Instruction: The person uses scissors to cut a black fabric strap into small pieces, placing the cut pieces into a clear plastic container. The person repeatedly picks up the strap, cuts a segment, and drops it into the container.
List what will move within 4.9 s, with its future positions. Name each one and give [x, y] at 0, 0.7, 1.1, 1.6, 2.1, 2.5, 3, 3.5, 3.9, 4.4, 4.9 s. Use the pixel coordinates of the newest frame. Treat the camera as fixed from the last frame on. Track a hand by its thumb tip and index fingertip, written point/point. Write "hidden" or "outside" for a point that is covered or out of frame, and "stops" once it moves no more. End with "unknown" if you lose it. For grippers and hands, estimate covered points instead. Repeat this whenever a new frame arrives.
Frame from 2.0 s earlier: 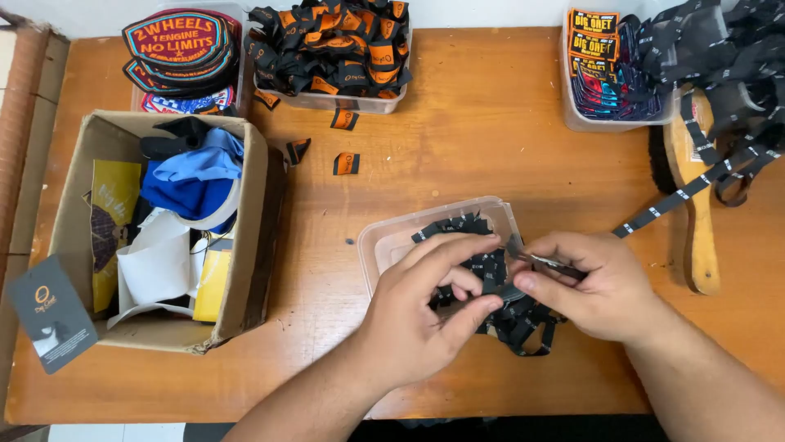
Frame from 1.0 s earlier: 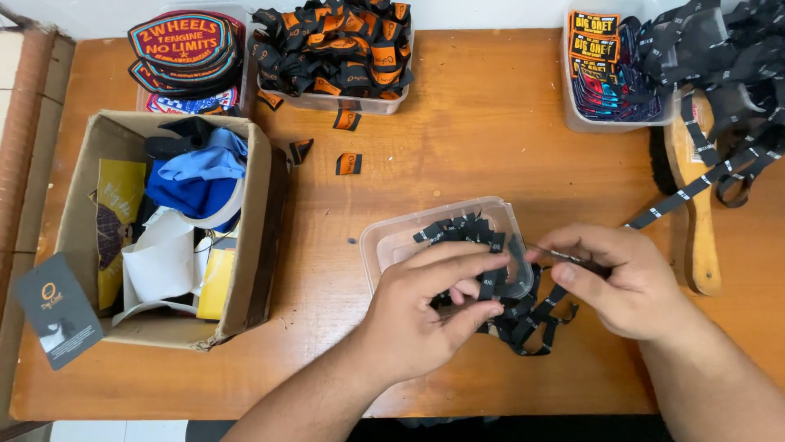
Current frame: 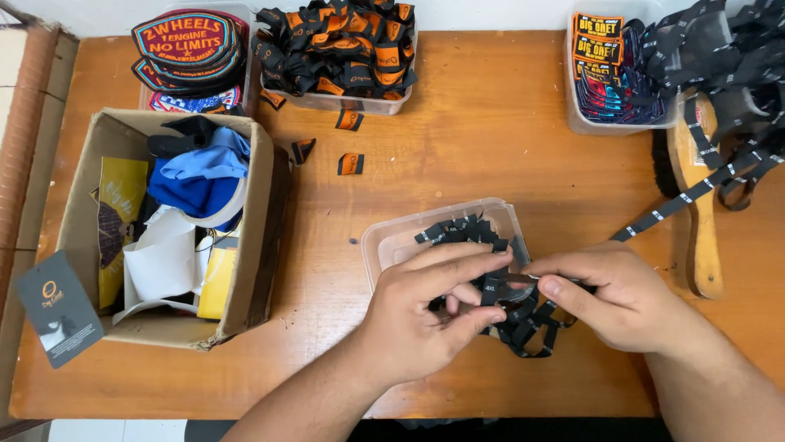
small metal thread snips: [537, 280] [536, 279] [539, 276] [539, 274] [535, 276] [545, 268] [558, 258] [563, 266] [561, 267] [562, 267] [539, 276]
left hand: [505, 309]/[505, 261] [507, 313]/[508, 263] [500, 297]/[497, 244] [501, 305]/[499, 244] [503, 306]/[503, 246] [496, 300]/[493, 236] [487, 285]/[491, 273] [476, 278]/[489, 251] [485, 280]/[482, 277] [478, 271]/[484, 273] [479, 291]/[498, 253]
right hand: [544, 284]/[515, 280] [543, 283]/[516, 284] [548, 278]/[518, 279] [543, 282]/[514, 279] [541, 283]/[515, 282] [551, 272]/[525, 270] [551, 271]/[531, 258] [547, 279]/[528, 263] [547, 282]/[527, 261] [549, 282]/[528, 261] [552, 276]/[523, 278]

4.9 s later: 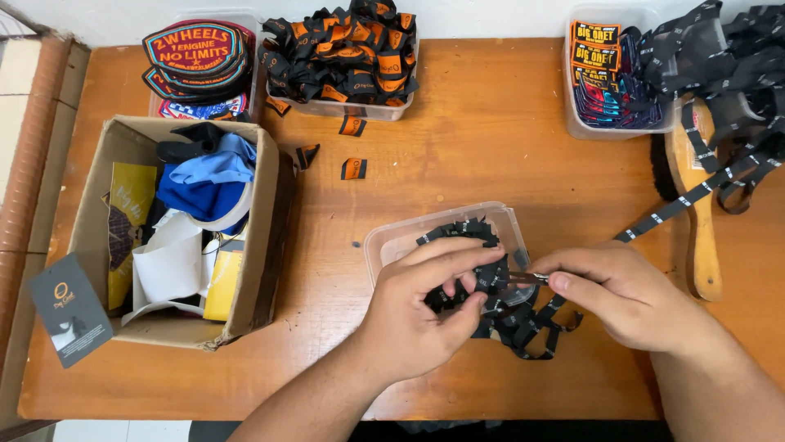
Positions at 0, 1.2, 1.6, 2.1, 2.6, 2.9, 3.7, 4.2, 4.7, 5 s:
small metal thread snips: [540, 279] [534, 283] [534, 283] [534, 284] [539, 278] [550, 279] [548, 262] [554, 261] [543, 272] [540, 273]
left hand: [480, 292]/[498, 255] [488, 306]/[507, 254] [487, 307]/[508, 255] [487, 307]/[508, 255] [482, 294]/[501, 245] [484, 297]/[499, 250] [470, 284]/[478, 280] [470, 264]/[481, 259] [484, 295]/[500, 255] [484, 297]/[500, 253]
right hand: [553, 278]/[524, 281] [543, 288]/[513, 286] [542, 288]/[516, 288] [540, 287]/[514, 290] [548, 283]/[519, 277] [529, 298]/[519, 281] [548, 271]/[531, 270] [553, 272]/[529, 265] [547, 276]/[523, 273] [547, 277]/[523, 275]

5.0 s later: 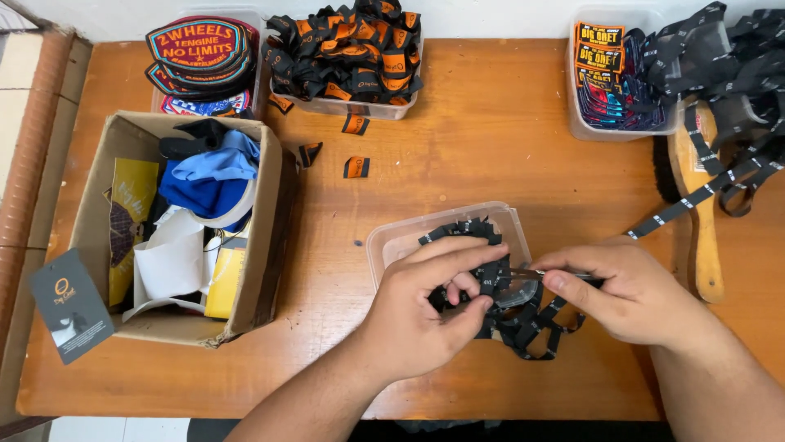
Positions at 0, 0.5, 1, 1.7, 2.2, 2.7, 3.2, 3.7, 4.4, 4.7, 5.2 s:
left hand: [487, 297]/[504, 252] [491, 304]/[511, 256] [489, 302]/[512, 255] [487, 296]/[501, 249] [481, 286]/[480, 270] [472, 268]/[473, 266] [468, 261]/[473, 258] [482, 288]/[495, 242] [483, 308]/[504, 252] stops
right hand: [550, 278]/[525, 275] [542, 284]/[519, 279] [542, 283]/[517, 278] [550, 277]/[526, 274] [550, 269]/[534, 271] [553, 270]/[535, 270] [553, 271]/[529, 270] [543, 274]/[533, 284] [540, 282]/[520, 286] [536, 284]/[512, 283] [534, 286]/[509, 281]

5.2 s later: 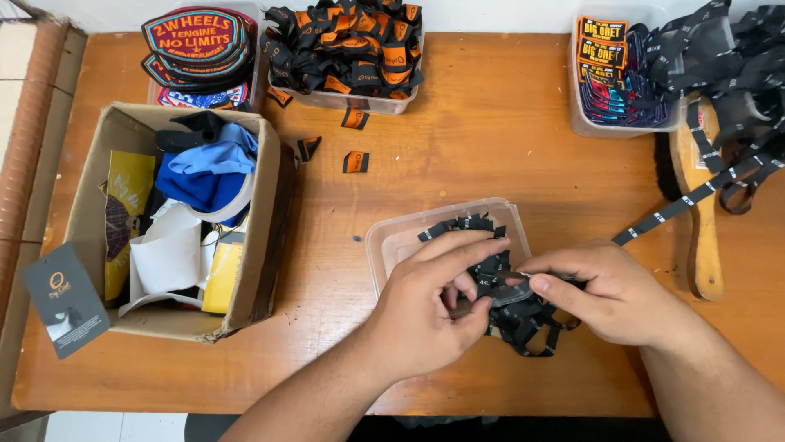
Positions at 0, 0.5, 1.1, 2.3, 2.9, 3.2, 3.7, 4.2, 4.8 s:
small metal thread snips: [532, 277] [533, 278] [545, 274] [542, 281] [597, 227] [605, 226] [527, 297] [568, 271] [589, 276]
long black fabric strap with white labels: [526, 318] [526, 318] [527, 318] [525, 320] [535, 316] [535, 321] [509, 318] [521, 323] [527, 327]
left hand: [485, 304]/[507, 249] [485, 307]/[508, 249] [494, 302]/[499, 249] [503, 310]/[499, 218] [509, 321]/[507, 260] [502, 306]/[501, 274] [448, 288]/[462, 252] [489, 298]/[505, 288] [518, 314]/[513, 299]
right hand: [534, 283]/[509, 278] [534, 282]/[513, 279] [543, 285]/[528, 288] [511, 290]/[509, 277] [561, 233]/[568, 235] [586, 232]/[575, 235] [490, 338]/[514, 314] [522, 303]/[566, 293] [531, 304]/[575, 298]

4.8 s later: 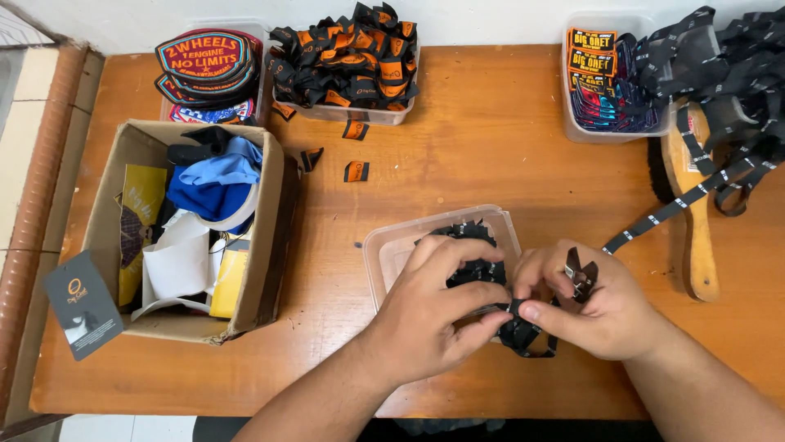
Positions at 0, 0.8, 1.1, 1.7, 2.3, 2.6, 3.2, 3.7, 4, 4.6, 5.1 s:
small metal thread snips: [579, 275] [517, 286] [505, 297] [531, 226] [543, 203] [569, 188] [539, 193] [556, 204] [540, 244] [528, 258] [519, 257]
long black fabric strap with white labels: [519, 325] [485, 298] [478, 311] [488, 287] [519, 288] [527, 290] [533, 290] [523, 285] [521, 292] [530, 287] [521, 291]
left hand: [509, 313]/[505, 298] [470, 257]/[466, 243] [449, 234]/[450, 222] [456, 267]/[447, 241] [499, 263]/[499, 254] [486, 254]/[497, 244] [478, 249]/[482, 216] [465, 237]/[465, 201] [467, 245]/[471, 204] [476, 248]/[484, 213] [476, 253]/[484, 220]
right hand: [524, 304]/[565, 297] [485, 324]/[498, 311] [484, 338]/[497, 323] [481, 256]/[523, 240] [480, 251]/[537, 228] [503, 229]/[553, 212] [512, 219]/[547, 218] [575, 206]/[543, 215] [553, 248]/[518, 242] [533, 267]/[497, 252] [523, 266]/[500, 256]

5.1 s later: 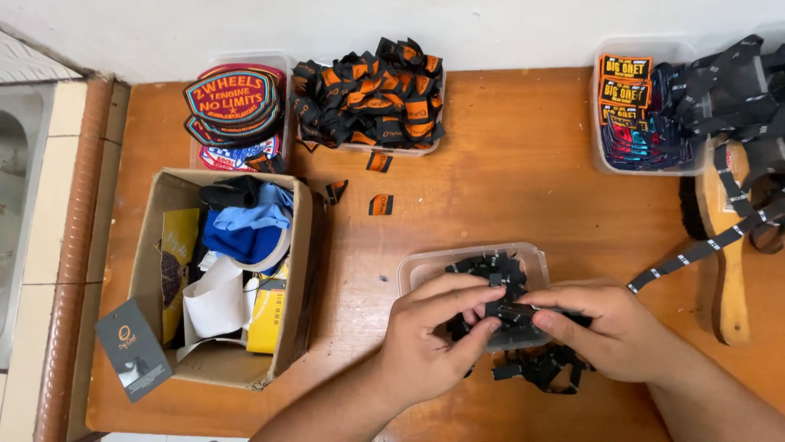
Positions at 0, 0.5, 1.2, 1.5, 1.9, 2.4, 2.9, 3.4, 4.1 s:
small metal thread snips: [535, 309] [531, 315] [529, 314] [529, 314] [541, 307] [544, 318] [559, 299] [556, 299] [526, 310]
left hand: [495, 317]/[503, 291] [496, 322]/[506, 296] [497, 321]/[507, 293] [498, 320]/[506, 292] [503, 322]/[502, 285] [510, 333]/[509, 292] [509, 336]/[522, 312] [497, 318]/[504, 283] [495, 318]/[502, 282]
right hand: [539, 320]/[517, 305] [533, 321]/[510, 318] [535, 320]/[511, 317] [534, 321]/[509, 316] [546, 316]/[522, 307] [521, 332]/[516, 319] [536, 308]/[533, 299] [572, 305]/[540, 305] [538, 315]/[512, 317]

